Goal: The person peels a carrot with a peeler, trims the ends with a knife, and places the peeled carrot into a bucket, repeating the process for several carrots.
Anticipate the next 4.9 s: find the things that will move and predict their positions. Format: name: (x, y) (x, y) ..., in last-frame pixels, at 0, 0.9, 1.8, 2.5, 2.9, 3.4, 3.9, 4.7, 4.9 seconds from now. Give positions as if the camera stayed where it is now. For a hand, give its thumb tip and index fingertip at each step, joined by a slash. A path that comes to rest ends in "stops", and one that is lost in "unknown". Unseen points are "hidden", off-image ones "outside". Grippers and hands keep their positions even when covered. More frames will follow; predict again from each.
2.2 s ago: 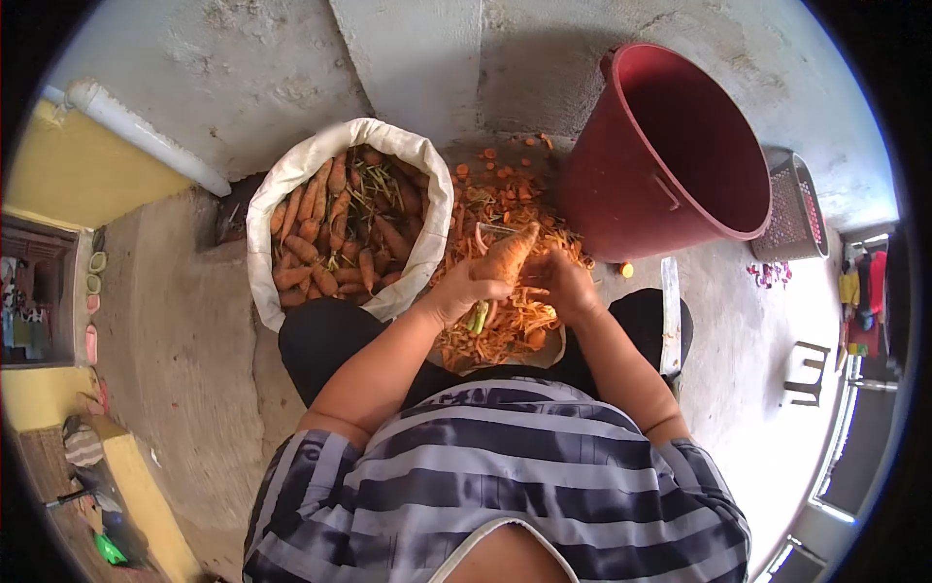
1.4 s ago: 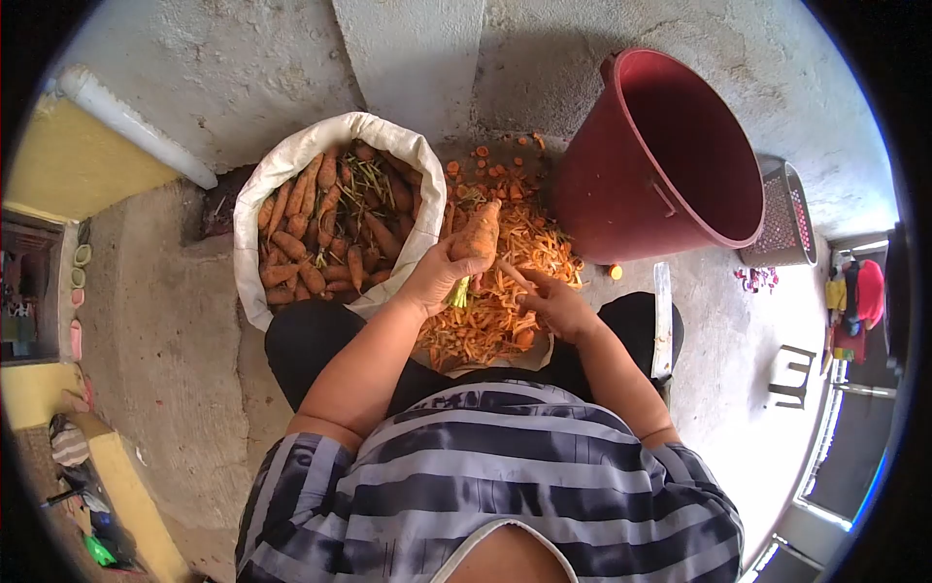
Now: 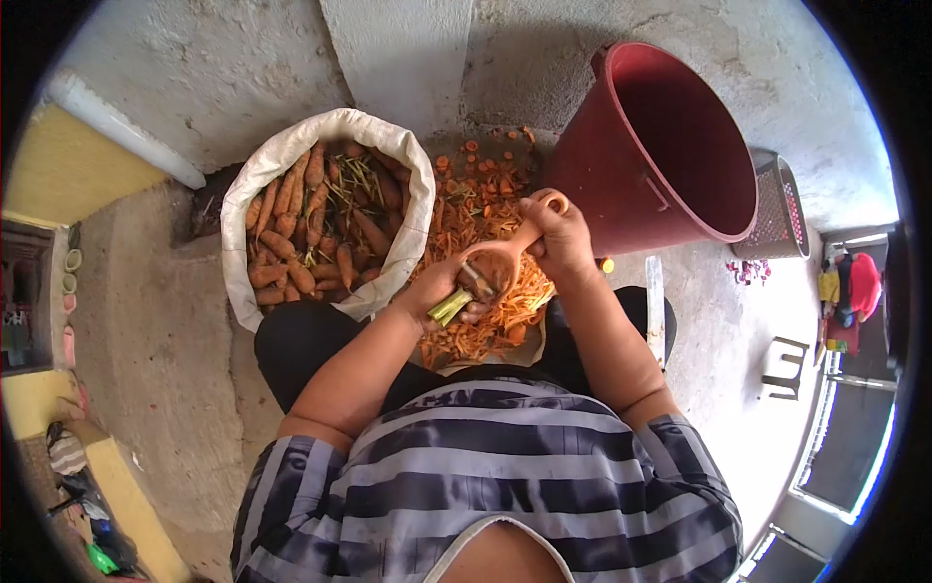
thick tapered carrot: (485, 274) (483, 274) (479, 289) (479, 310) (484, 330) stops
peach Y-shaped peeler: (514, 245) (568, 197) (527, 236) (589, 235) (529, 325) (561, 300) (587, 251) (537, 325) (517, 307)
left hand: (473, 250)/(501, 267) (465, 249)/(495, 278) (470, 260)/(494, 284) (466, 282)/(493, 294) (480, 289)/(505, 301) (478, 292)/(501, 306) (473, 296)/(500, 308) (489, 291)/(509, 305) (482, 290)/(499, 296)
right hand: (527, 201)/(533, 205) (587, 169)/(591, 179) (540, 199)/(543, 204) (610, 207)/(612, 217) (551, 279)/(554, 281) (584, 258)/(585, 265) (611, 227)/(613, 236) (559, 279)/(560, 279) (534, 258)/(538, 266)

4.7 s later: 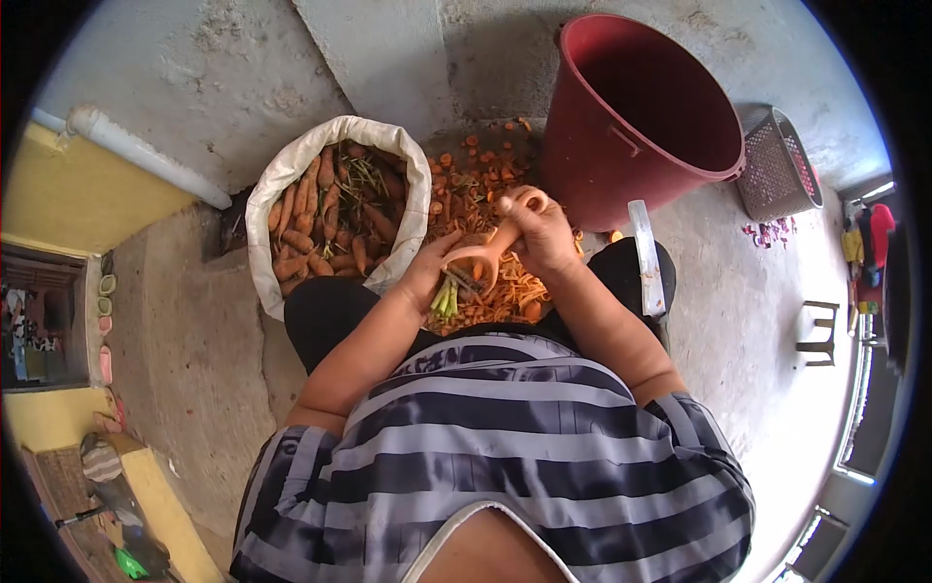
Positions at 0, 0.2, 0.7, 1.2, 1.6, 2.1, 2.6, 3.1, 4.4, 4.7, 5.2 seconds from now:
peach Y-shaped peeler: (495, 245) (488, 243) (554, 202) (501, 213) (493, 234) (483, 240) (513, 210) (546, 196) (484, 239) (480, 239) (515, 207)
left hand: (458, 229)/(480, 241) (457, 233)/(475, 240) (447, 235)/(473, 247) (451, 240)/(472, 252) (442, 235)/(469, 247) stops
right hand: (505, 199)/(511, 203) (494, 196)/(501, 205) (568, 172)/(569, 182) (510, 172)/(518, 184) (508, 178)/(516, 190) (494, 184)/(503, 201) (530, 162)/(536, 178) (566, 163)/(569, 175) (485, 190)/(495, 200) (480, 191)/(489, 199) (534, 160)/(540, 177)

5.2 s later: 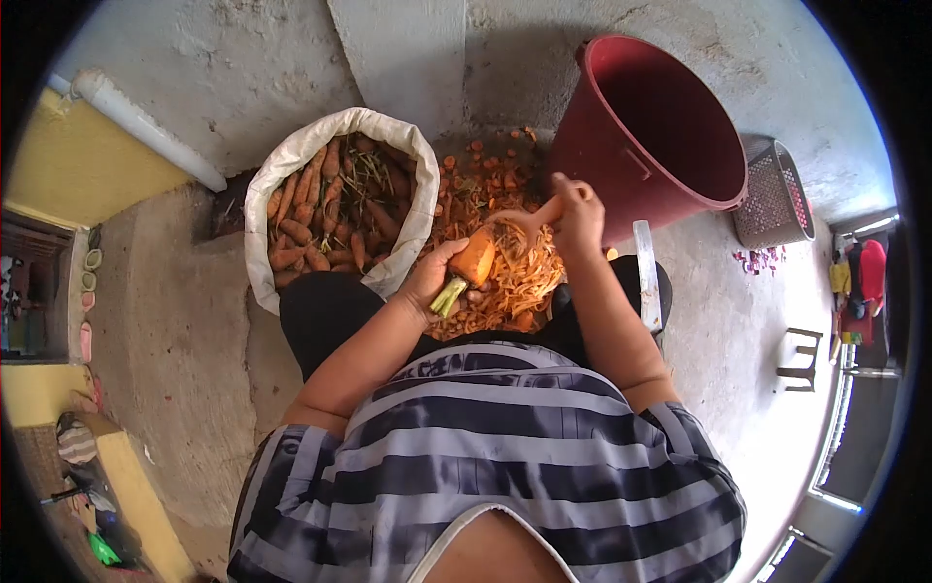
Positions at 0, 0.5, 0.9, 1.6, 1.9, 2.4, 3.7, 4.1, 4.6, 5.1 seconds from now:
thick tapered carrot: (473, 258) (475, 266) (474, 279) (473, 281) (474, 272) (475, 282) (479, 280) (473, 257) (473, 268) (470, 264)
peach Y-shaped peeler: (534, 220) (543, 216) (558, 206) (510, 244) (534, 221) (507, 251) (506, 247) (542, 218) (523, 210) (532, 206)
left hand: (461, 239)/(488, 246) (462, 240)/(487, 260) (459, 253)/(491, 272) (460, 247)/(484, 262) (475, 274)/(484, 268) (484, 303)/(493, 272) (482, 309)/(484, 269) (465, 249)/(478, 248) (462, 247)/(487, 262) (460, 246)/(490, 260)
right hand: (558, 176)/(562, 193) (567, 176)/(571, 193) (571, 175)/(576, 187) (524, 190)/(530, 203) (550, 179)/(557, 197) (519, 195)/(526, 210) (513, 197)/(521, 210) (567, 183)/(569, 197) (541, 169)/(547, 186) (553, 170)/(556, 187)

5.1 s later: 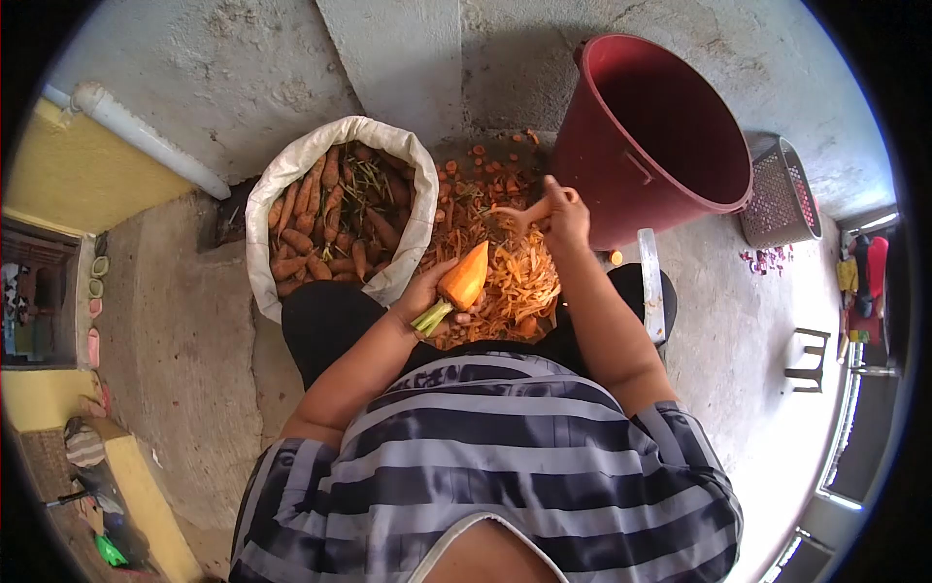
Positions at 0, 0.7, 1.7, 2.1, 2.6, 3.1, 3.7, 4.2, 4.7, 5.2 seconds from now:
thick tapered carrot: (465, 277) (462, 280) (464, 275) (461, 279) (481, 269) (485, 260) (485, 266) (467, 256) stops
peach Y-shaped peeler: (529, 216) (554, 214) (530, 244) (561, 217) (490, 256) (463, 237) (469, 243) hidden hidden hidden
large kitchen knife: (652, 291) (652, 291) (652, 291) (652, 291) (652, 291) (622, 263) (511, 218) (487, 228) (463, 236) (460, 228)
left hand: (454, 259)/(485, 272) (450, 262)/(478, 271) (446, 252)/(472, 267) (447, 260)/(477, 270) (483, 276)/(493, 258) (494, 281)/(491, 247) (495, 284)/(489, 250) (460, 243)/(480, 254) (456, 233)/(483, 249) (457, 231)/(482, 243)
right hand: (550, 177)/(553, 195) (578, 179)/(579, 196) (556, 200)/(557, 215) (586, 185)/(582, 199) (559, 305)/(568, 266) (624, 312)/(644, 294) (507, 246)/(521, 258) (484, 289)/(528, 258) (475, 282)/(506, 245) (473, 267)/(505, 250)

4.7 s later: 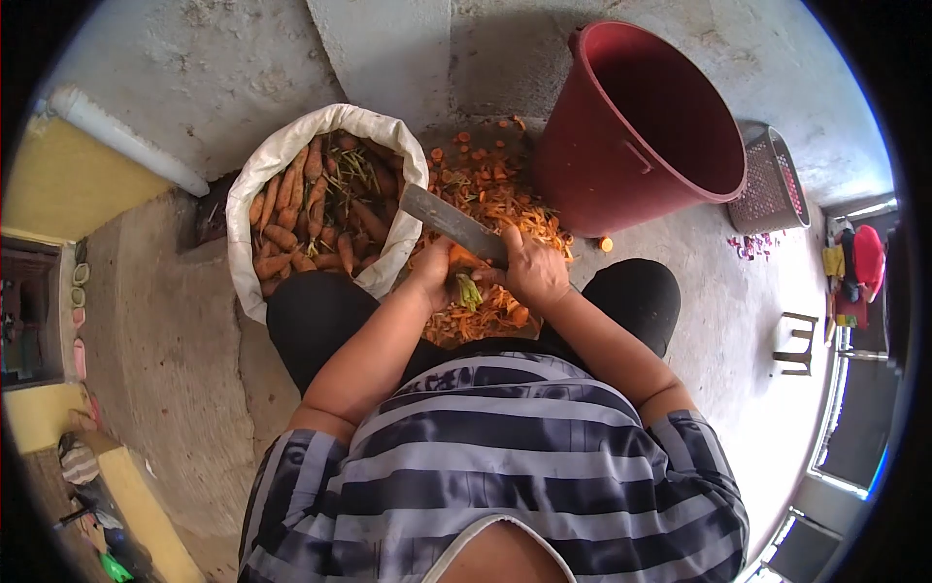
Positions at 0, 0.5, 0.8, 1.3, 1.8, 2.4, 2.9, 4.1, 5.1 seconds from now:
thick tapered carrot: (460, 259) (462, 257) (462, 264) (501, 243) (476, 256) (478, 257) (479, 264) (475, 259) (479, 246)
large kitchen knife: (462, 229) (459, 221) (446, 236) (516, 209) (486, 205) (477, 207) (471, 219) (467, 219) (486, 202)
left hand: (455, 226)/(483, 242) (454, 223)/(482, 236) (454, 233)/(479, 246) (464, 271)/(476, 248) (486, 271)/(476, 245) (497, 277)/(489, 240) (494, 291)/(493, 246) (490, 281)/(485, 224) (494, 275)/(497, 252)
right hand: (477, 278)/(508, 238) (475, 262)/(508, 243) (468, 274)/(498, 254) (534, 234)/(530, 256) (502, 270)/(500, 237) (492, 271)/(510, 241) (492, 279)/(503, 240) (484, 261)/(498, 248) (485, 266)/(517, 228)

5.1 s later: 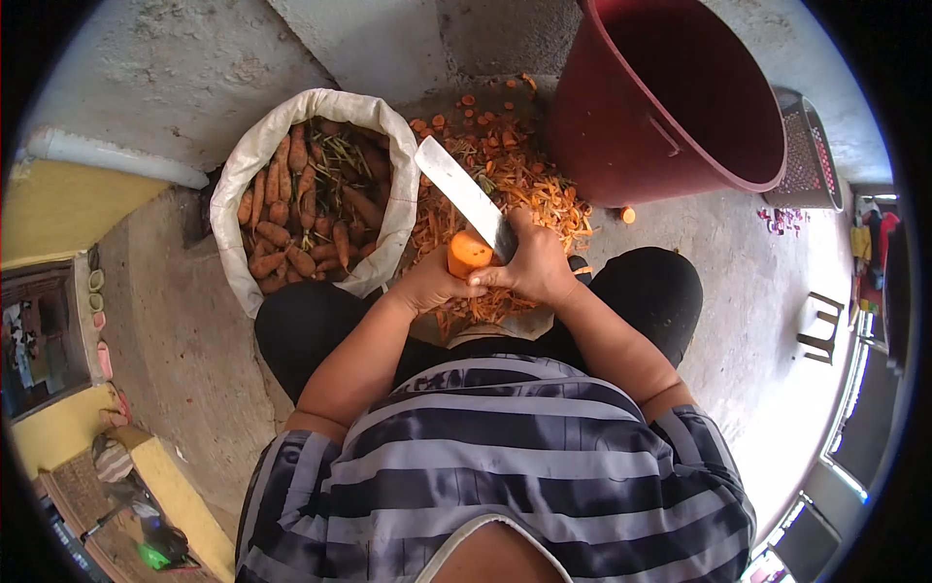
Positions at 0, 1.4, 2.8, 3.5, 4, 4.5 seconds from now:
thick tapered carrot: (467, 254) (457, 236) (472, 286) (494, 310) (702, 111) hidden
peach Y-shaped peeler: hidden (429, 204) (427, 260) (432, 312) (408, 290) (320, 247)
large kitchen knife: (472, 204) (498, 201) (491, 202) (505, 238) (667, 252) (676, 262)
left hand: (485, 289)/(489, 258) (470, 258)/(450, 215) (463, 304)/(472, 262) (442, 319)/(464, 310) (436, 299)/(427, 303) (358, 264)/(333, 239)
right hand: (469, 287)/(513, 231) (515, 199)/(495, 240) (504, 332)/(526, 230) (527, 317)/(519, 275) (689, 247)/(639, 240) (655, 313)/(691, 289)

